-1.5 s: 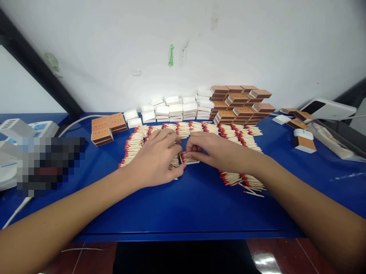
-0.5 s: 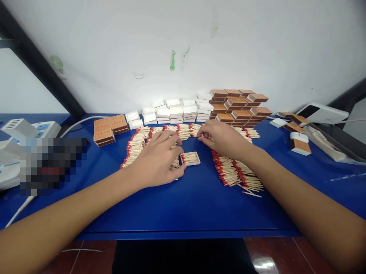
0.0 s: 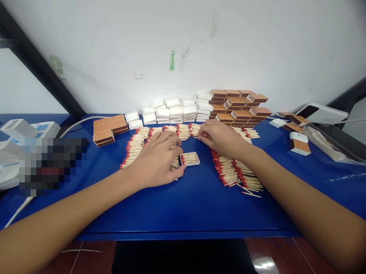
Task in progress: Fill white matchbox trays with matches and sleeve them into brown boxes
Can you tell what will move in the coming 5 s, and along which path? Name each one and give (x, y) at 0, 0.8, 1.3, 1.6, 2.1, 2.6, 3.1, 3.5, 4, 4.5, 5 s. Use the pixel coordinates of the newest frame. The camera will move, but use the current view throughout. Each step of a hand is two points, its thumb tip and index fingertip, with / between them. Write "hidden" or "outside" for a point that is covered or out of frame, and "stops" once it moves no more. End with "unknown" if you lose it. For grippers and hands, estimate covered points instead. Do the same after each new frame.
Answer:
red-tipped match: (196, 137) (196, 136) (196, 137) (198, 140) (189, 154) hidden hidden hidden hidden hidden hidden
red-tipped match: hidden hidden hidden hidden hidden hidden (186, 144) (187, 144) (191, 146) (191, 149) (189, 156)
right hand: (200, 136)/(200, 140) (198, 136)/(196, 140) (198, 136)/(197, 140) (196, 137)/(200, 141) (189, 155)/(193, 158) (194, 146)/(196, 149) (189, 142)/(188, 144) (190, 142)/(193, 146) (196, 144)/(199, 147) (194, 146)/(198, 150) (194, 155)/(196, 158)

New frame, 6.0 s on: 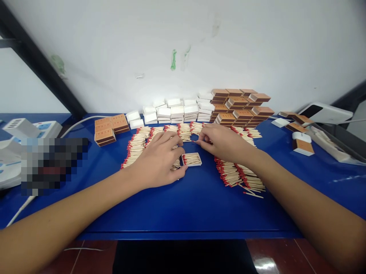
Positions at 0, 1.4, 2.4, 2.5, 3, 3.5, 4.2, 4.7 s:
red-tipped match: (196, 142) (191, 159) hidden hidden hidden hidden hidden hidden
right hand: (198, 141)/(202, 145) (194, 162)/(197, 163) (193, 160)/(199, 161) (194, 157)/(200, 160) (193, 157)/(199, 159) (190, 159)/(201, 162) (192, 153)/(196, 157) (195, 146)/(194, 150)

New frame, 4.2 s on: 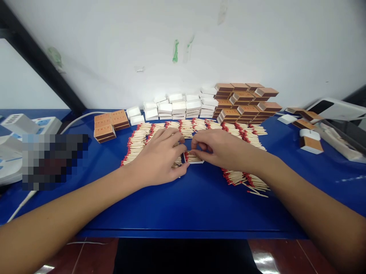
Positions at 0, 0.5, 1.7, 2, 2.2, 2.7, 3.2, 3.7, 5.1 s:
red-tipped match: hidden hidden (192, 143) (193, 144) (194, 145) (193, 146) (192, 146) (196, 150) hidden
right hand: (194, 151)/(198, 154) (197, 143)/(196, 147) (192, 141)/(195, 144) (194, 145)/(200, 146) (197, 145)/(203, 147) (199, 147)/(205, 148) (195, 146)/(199, 147) (199, 147)/(206, 150) (197, 138)/(201, 144)

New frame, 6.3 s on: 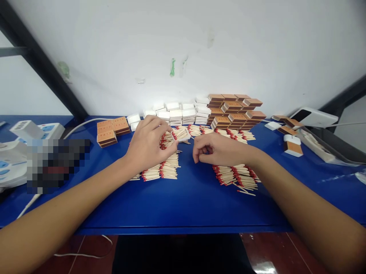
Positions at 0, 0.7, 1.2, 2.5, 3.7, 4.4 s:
white matchbox tray with matches: (181, 135) (180, 135) (186, 142) (186, 147) (180, 137) (179, 137)
brown matchbox sleeve: (222, 120) (222, 120) (222, 120) (221, 120) (195, 143) (195, 136)
left hand: (175, 140)/(173, 135) (175, 141)/(172, 135) (181, 147)/(180, 139) (182, 152)/(180, 143) (175, 143)/(171, 140) (174, 144)/(171, 139)
right hand: (200, 157)/(195, 164) (204, 159)/(201, 165) (186, 138)/(190, 144) (222, 122)/(221, 118) (195, 150)/(197, 143) (194, 144)/(196, 135)

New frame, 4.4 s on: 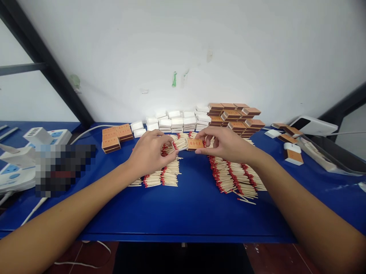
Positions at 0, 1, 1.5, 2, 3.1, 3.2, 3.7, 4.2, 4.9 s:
brown matchbox sleeve: (196, 144) (195, 140) (196, 137) (195, 137) (194, 134) (194, 134) (195, 141) (194, 146) (189, 147)
left hand: (176, 151)/(173, 146) (175, 150)/(174, 142) (176, 146)/(171, 141) (175, 147)/(172, 140) (180, 146)/(184, 134) (180, 145)/(185, 133) (185, 149)/(188, 138) (188, 152)/(187, 142) (179, 136)/(183, 135)
right hand: (195, 151)/(197, 142) (193, 147)/(194, 136) (191, 144)/(196, 135) (191, 143)/(194, 132) (191, 143)/(193, 128) (190, 142)/(192, 128) (188, 136)/(186, 137) (185, 141)/(184, 140) (186, 139)/(182, 140)

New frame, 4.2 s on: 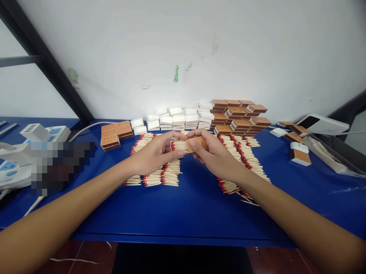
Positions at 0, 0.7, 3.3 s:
left hand: (190, 151)/(189, 140) (181, 133)/(185, 132) unknown
right hand: (187, 139)/(186, 138) (188, 137)/(184, 138) (202, 155)/(192, 160)

